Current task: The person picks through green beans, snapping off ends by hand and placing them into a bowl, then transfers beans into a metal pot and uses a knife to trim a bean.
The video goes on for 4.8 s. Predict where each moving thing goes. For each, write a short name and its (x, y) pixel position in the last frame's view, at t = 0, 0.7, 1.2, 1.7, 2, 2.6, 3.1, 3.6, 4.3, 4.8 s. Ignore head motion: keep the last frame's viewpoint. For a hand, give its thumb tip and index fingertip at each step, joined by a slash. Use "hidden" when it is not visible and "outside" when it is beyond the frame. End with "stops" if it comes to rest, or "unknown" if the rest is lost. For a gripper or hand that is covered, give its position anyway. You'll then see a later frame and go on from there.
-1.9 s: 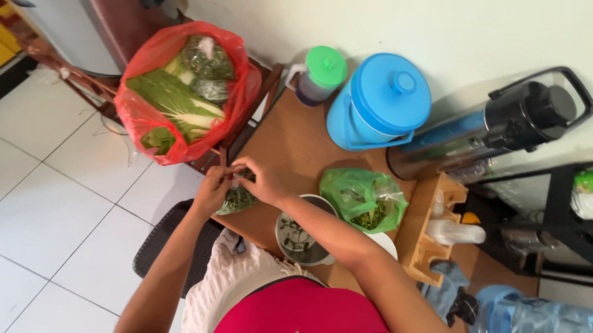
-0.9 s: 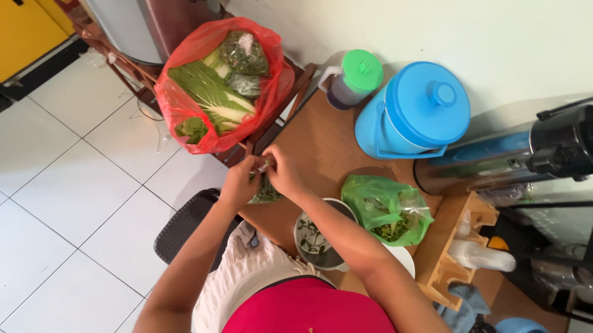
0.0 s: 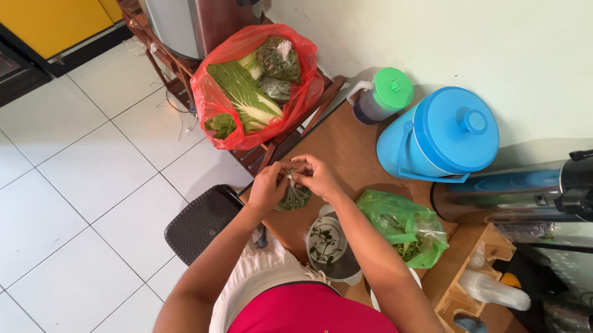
small clear bag of green chilies: (294, 194) (296, 193) (305, 198) (327, 173) (350, 153) stops
red plastic bag: (257, 86) (257, 86) (257, 86) (257, 86) (257, 86) (257, 86) (260, 79) (266, 84) (269, 83) (271, 85)
napa cabbage: (244, 93) (244, 93) (244, 93) (244, 93) (244, 93) (246, 86) (250, 92) (258, 85) stops
large clear bag of green beans: (274, 88) (274, 88) (274, 88) (274, 88) (274, 88) (274, 88) (274, 87) (276, 84) (285, 72) (307, 67)
left hand: (286, 178)/(286, 168) (292, 174)/(288, 172) (302, 184)/(308, 177) (315, 153)/(321, 154) (332, 140)/(334, 140) (273, 120)/(273, 101) (268, 125)/(264, 106) (250, 113)/(247, 99) (243, 118)/(211, 108) (229, 125)/(223, 113)
right hand: (293, 176)/(292, 161) (297, 169)/(308, 168) (307, 172)/(322, 176) (367, 160)/(374, 152) (384, 175)/(387, 170) (295, 111)/(292, 100) (288, 107)/(276, 70) (288, 97)/(276, 69) (295, 81)/(286, 54) (324, 67)/(322, 45)

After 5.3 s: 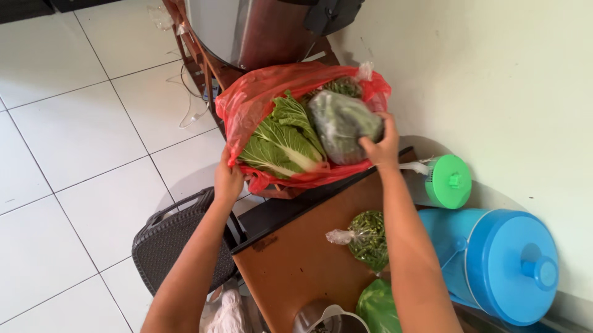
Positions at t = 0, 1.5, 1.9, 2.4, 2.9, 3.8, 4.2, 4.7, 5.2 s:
red plastic bag: (301, 125) (273, 120) (303, 128) stops
large clear bag of green beans: (345, 126) (344, 173) (317, 248) (299, 271) (292, 283) (292, 274) (301, 313) stops
single green bean: hidden hidden hidden hidden hidden (323, 301) outside outside outside
left hand: (236, 165)/(233, 144) (269, 161)/(251, 141) (246, 207)/(253, 196) (261, 266)/(252, 240) (287, 274)/(292, 260) (287, 282)/(291, 262) outside outside outside
right hand: (364, 138)/(375, 116) (368, 188)/(379, 157) (332, 268)/(336, 246) outside/(263, 309) (302, 270)/(300, 259) (333, 295)/(341, 286) outside/(337, 332) outside outside

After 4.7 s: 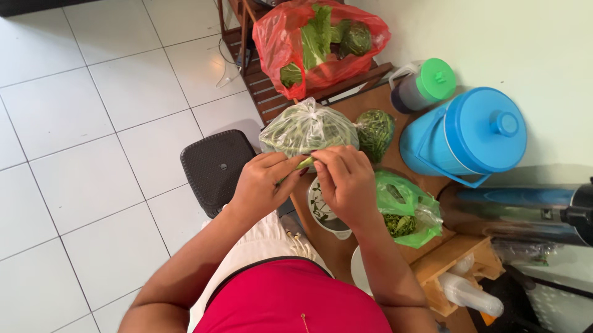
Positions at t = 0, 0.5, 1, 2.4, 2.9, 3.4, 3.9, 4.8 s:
single green bean: (305, 163) (330, 226) (349, 242) (379, 200) (394, 207) (396, 191) (395, 187) (340, 147)
steel pot with white rim: (331, 205) (331, 205) (331, 205) (430, 279) (454, 255) (454, 232) (453, 231) (359, 244)
green plastic bag of scraps: (406, 209) (406, 209) (406, 209) (387, 212) (384, 215) (384, 217) (383, 213) (408, 224)
left hand: (298, 173)/(302, 157) (324, 231)/(330, 220) (342, 246)/(339, 241) (377, 209)/(382, 199) (389, 216)/(395, 207) (398, 204)/(403, 202) (397, 203)/(406, 199) (343, 158)/(353, 151)
right hand: (317, 162)/(316, 154) (336, 231)/(337, 227) (360, 242)/(357, 251) (413, 308)/(416, 295) (434, 293)/(480, 300) (429, 266)/(478, 275) (428, 251)/(475, 275) (358, 278)/(378, 257)

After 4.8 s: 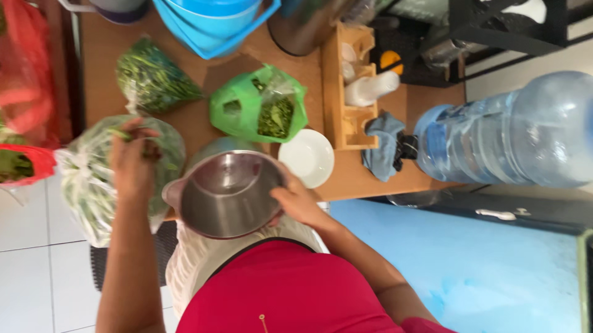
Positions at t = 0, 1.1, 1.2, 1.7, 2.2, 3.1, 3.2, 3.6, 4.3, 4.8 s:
single green bean: (121, 135) (149, 218) (145, 222) (169, 211) (209, 176) (198, 148) (196, 143) (208, 135) (280, 188) (286, 187)
steel pot with white rim: (231, 191) (243, 169) (245, 169) (255, 168) stops
black-handled knife: hidden hidden hidden hidden hidden hidden outside (452, 58) (323, 188) (307, 195)
left hand: (140, 137)/(137, 119) (155, 209)/(162, 202) (152, 212)/(159, 203) (176, 202)/(180, 195) (218, 172)/(222, 166) (195, 151)/(201, 148) (194, 147)/(201, 146) (215, 143)/(212, 134) (282, 198)/(277, 190) (293, 206)/(291, 199)
right hand: (276, 192)/(270, 159) (261, 179)/(253, 179) (262, 178)/(252, 180) (319, 169)/(325, 161) (317, 169)/(334, 160) (407, 14)/(406, 5) (428, 4)/outside (408, 98)/(446, 66) (329, 186)/(298, 164) (317, 201)/(291, 185)

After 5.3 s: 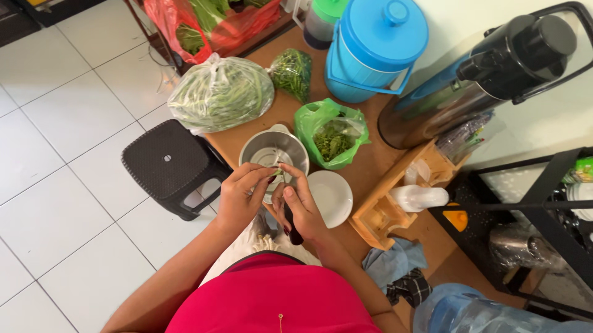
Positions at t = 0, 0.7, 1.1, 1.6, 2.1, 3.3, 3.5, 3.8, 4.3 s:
single green bean: (277, 173) (304, 156) (284, 139) (280, 134) (289, 134) (303, 156) (299, 148) (274, 138) (227, 135)
black-handled knife: (287, 203) (318, 177) (342, 171) (339, 157) (318, 175) (316, 169) (326, 165) (326, 170) (347, 136)
left hand: (267, 178)/(273, 169) (298, 162)/(303, 150) (269, 132)/(266, 114) (263, 127)/(262, 114) (276, 133)/(276, 124) (299, 166)/(305, 159) (290, 158)/(296, 152) (272, 140)/(275, 134) (239, 141)/(242, 136)
right hand: (289, 188)/(279, 169) (332, 167)/(310, 163) (353, 158)/(340, 150) (336, 150)/(341, 132) (320, 155)/(311, 139) (325, 160)/(306, 148) (335, 157)/(317, 144) (335, 159)/(319, 148) (345, 137)/(347, 123)

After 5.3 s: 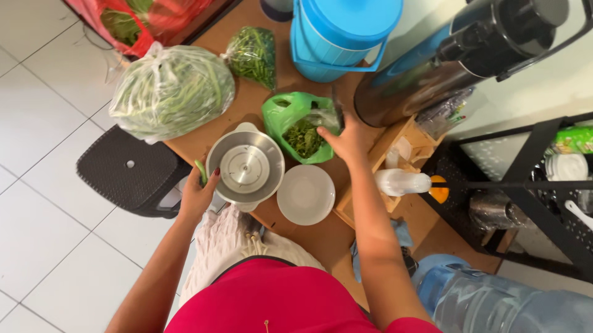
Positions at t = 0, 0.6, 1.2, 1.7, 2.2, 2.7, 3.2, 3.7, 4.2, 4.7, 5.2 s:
single green bean: (201, 171) (204, 154) (211, 144) (188, 138) (191, 192) (217, 214) (243, 217) (262, 211) (283, 203) (288, 187) (290, 185)
steel pot with white rim: (246, 166) (245, 157) (252, 148) (235, 155) (250, 186) (281, 203) (300, 208) (307, 212) (316, 240) (307, 232) (310, 232)
green plastic bag of scraps: (301, 126) (315, 124) (322, 138) stops
black-handled knife: (338, 116) (376, 111) (357, 176) (335, 216) (331, 271) (345, 254) (332, 251) (332, 251) hidden hidden hidden
black checkered cloth: (410, 262) (410, 262) (410, 262) (410, 262) (410, 262) (410, 262) (421, 290) outside (310, 273) (302, 273) (283, 266)
left hand: (218, 172)/(208, 154) (219, 164)/(219, 149) (227, 153)/(226, 145) (200, 163)/(203, 141) (210, 186)/(221, 179) (236, 208)/(235, 208) (262, 206)/(264, 208) (269, 207)/(277, 179) (271, 233)/(288, 197) (274, 207)/(299, 180) (271, 204)/(299, 181)
right hand: (320, 128)/(339, 114) (359, 117)/(368, 104) (341, 164)/(353, 158) (319, 215)/(331, 210) (318, 259)/(340, 268) (331, 250)/(359, 260) (384, 261)/(391, 269) (445, 327)/outside (326, 217)/(333, 209) (301, 233)/(308, 216) (281, 217)/(290, 218)

